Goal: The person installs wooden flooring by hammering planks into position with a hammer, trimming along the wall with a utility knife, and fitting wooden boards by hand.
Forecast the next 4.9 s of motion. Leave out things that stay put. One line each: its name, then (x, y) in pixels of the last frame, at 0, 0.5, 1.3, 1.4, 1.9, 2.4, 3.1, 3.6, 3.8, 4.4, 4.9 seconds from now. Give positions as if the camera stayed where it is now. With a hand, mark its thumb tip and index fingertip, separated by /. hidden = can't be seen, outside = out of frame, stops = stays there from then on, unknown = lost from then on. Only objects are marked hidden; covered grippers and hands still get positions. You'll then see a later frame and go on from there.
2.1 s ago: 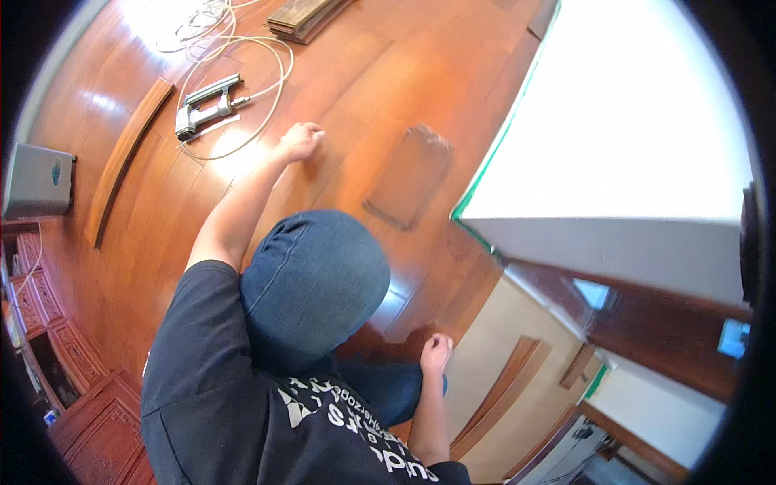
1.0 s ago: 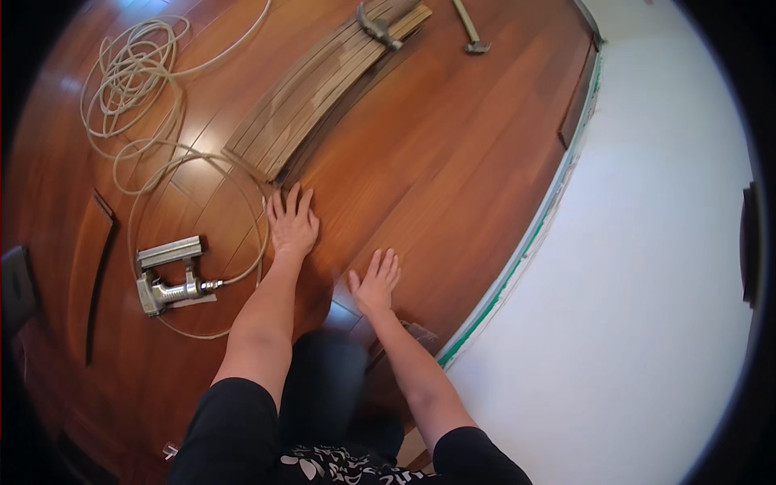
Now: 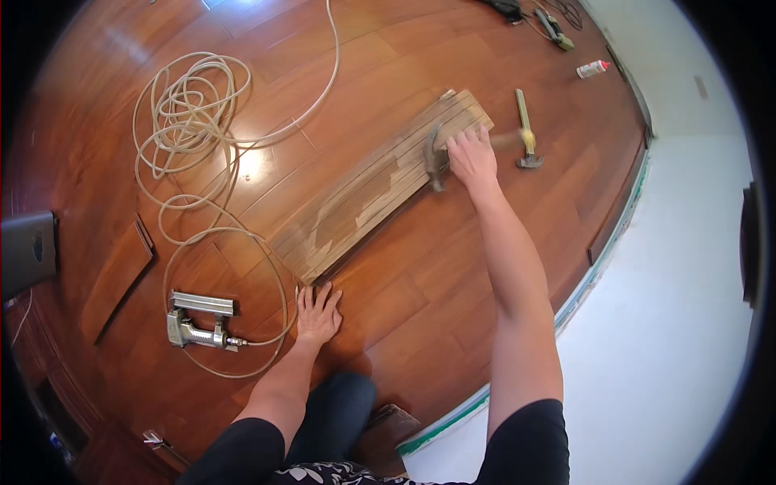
claw hammer with yellow-tipped wooden handle: (467, 144) (390, 431) outside outside outside (390, 482) (384, 477) (387, 476) (382, 474) outside outside
left hand: (334, 309)/(338, 292) (336, 291)/(340, 272) (324, 342)/(330, 327) (360, 397)/(368, 386) outside (365, 460)/(385, 459) (360, 460)/(382, 457) (360, 458)/(381, 453) (355, 457)/(375, 453) (364, 449)/(383, 452) (367, 441)/(382, 444)
right hand: (455, 151)/(458, 147) (375, 432)/(383, 425) outside outside outside (387, 481)/(391, 478) (382, 477)/(384, 476) (381, 476)/(384, 474) (379, 475)/(384, 472) (370, 465)/(381, 465) (389, 461)/(388, 457)

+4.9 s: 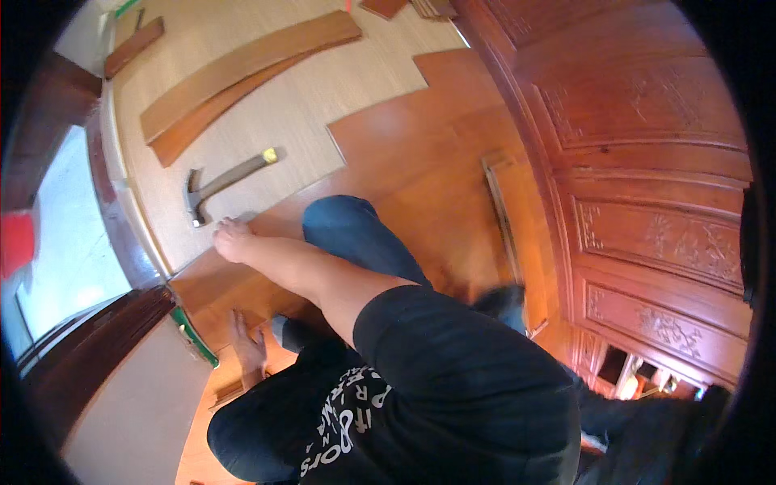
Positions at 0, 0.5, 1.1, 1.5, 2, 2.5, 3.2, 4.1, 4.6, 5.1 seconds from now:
left hand: (254, 326)/(234, 313) (250, 379)/(237, 366) (286, 478)/(257, 476) outside outside outside stops
right hand: (221, 243)/(223, 238) (285, 203)/(290, 199) (291, 187)/(288, 180) (282, 199)/(280, 191) (278, 205)/(277, 197) (263, 222)/(259, 214) (258, 225)/(257, 214) (276, 281)/(276, 270) (295, 321)/(299, 306) (308, 384)/(316, 368)

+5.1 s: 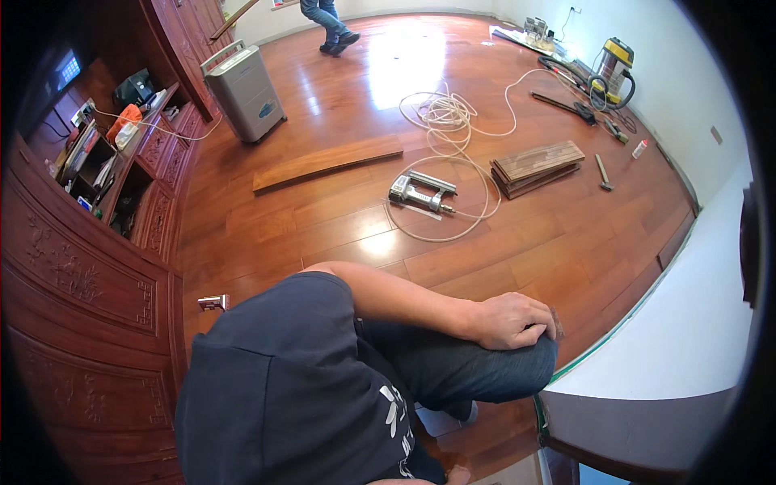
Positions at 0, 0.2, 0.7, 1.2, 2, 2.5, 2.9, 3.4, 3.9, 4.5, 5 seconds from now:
left hand: (540, 331)/(549, 335) (539, 331)/(548, 335) (539, 332)/(547, 337) (544, 338)/(553, 342) (536, 332)/(547, 339) (536, 337)/(547, 343) (535, 335)/(547, 340) (538, 335)/(551, 341) (532, 270)/(538, 273) (589, 361)/(586, 366) (575, 375)/(576, 374)
right hand: (465, 458)/(451, 449) (471, 459)/(456, 447) (468, 464)/(457, 452) (459, 443)/(456, 447) (451, 465)/(450, 468) (452, 463)/(449, 465) (454, 465)/(451, 466) (452, 469)/(449, 470) outside (351, 469)/(347, 483) (348, 464)/(346, 481)

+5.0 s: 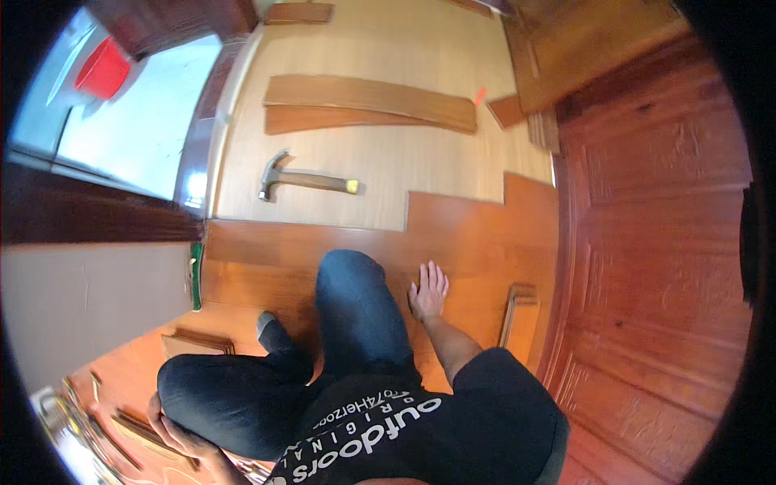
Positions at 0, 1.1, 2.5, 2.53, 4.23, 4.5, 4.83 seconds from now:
blue utility knife: hidden hidden (515, 424) (515, 424) (489, 423) (498, 429) (520, 418)
left hand: (160, 421)/(155, 397) (185, 403)/(175, 387) (200, 251)/(209, 244) (201, 253)/(210, 246) (229, 333)/(235, 329) (235, 333)/(239, 328) (255, 335)/(268, 330)
right hand: (412, 285)/(424, 264) (381, 236)/(387, 216) (396, 278)/(407, 261) (396, 277)/(407, 260) (460, 447)/(458, 449) (495, 417)/(494, 424) (511, 420)/(518, 421)

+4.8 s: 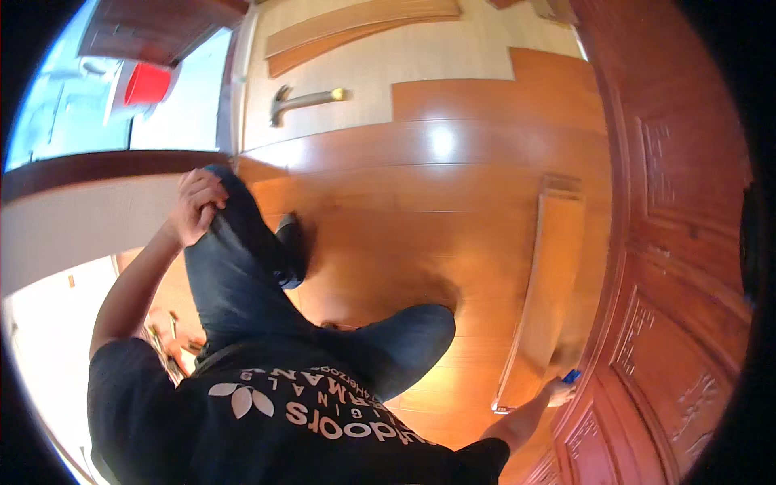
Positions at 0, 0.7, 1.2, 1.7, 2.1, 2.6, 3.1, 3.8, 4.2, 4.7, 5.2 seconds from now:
blue utility knife: (570, 378) (365, 115) (261, 138) (257, 158) (253, 148) (230, 152) (236, 140) (236, 140) (237, 141) (237, 138) (240, 134)
left hand: (207, 207)/(215, 203) (222, 178)/(221, 170) (220, 159)/(228, 156) (255, 187)/(250, 182) (257, 169)/(252, 166) (259, 174)/(253, 169) (253, 170)/(246, 160) (249, 168)/(238, 158) stops
right hand: (564, 379)/(573, 384) (411, 142)/(433, 105) (297, 155)/(302, 134) (285, 163)/(288, 154) (279, 150)/(283, 144) (253, 155)/(246, 148) (257, 139)/(253, 135) (249, 138)/(243, 141) (248, 137)/(243, 140) (247, 134)/(241, 138) (247, 132)/(241, 133)

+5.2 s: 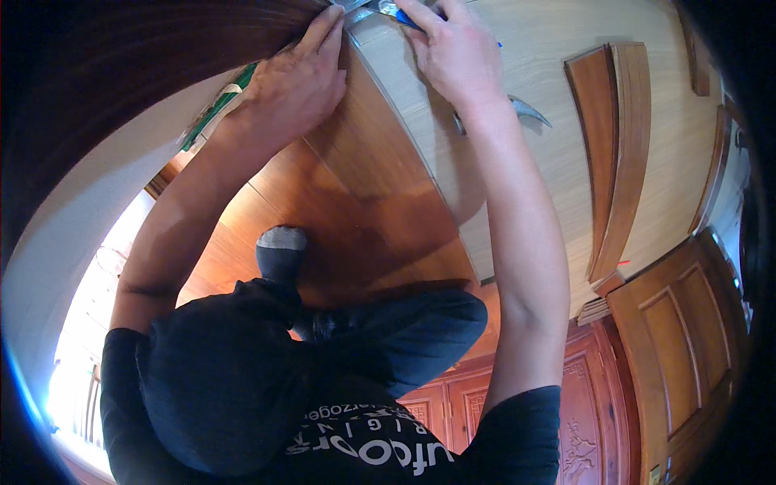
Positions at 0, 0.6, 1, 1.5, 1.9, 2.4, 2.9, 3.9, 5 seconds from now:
blue utility knife: (409, 19) (485, 2) outside hidden hidden hidden hidden (477, 79) (477, 79)
strip of translucent tape: (358, 15) (358, 15) (358, 15) (358, 15) (358, 15) (358, 15) (358, 15) outside (285, 126)
left hand: (338, 69)/(334, 20) (372, 51)/(360, 7) (407, 22)/outside (399, 18)/outside (396, 21)/outside (390, 22)/outside (394, 22)/outside outside (261, 194)/(268, 191)
right hand: (417, 23)/outside outside outside outside outside outside (614, 3)/outside outside (514, 50)/(551, 38)

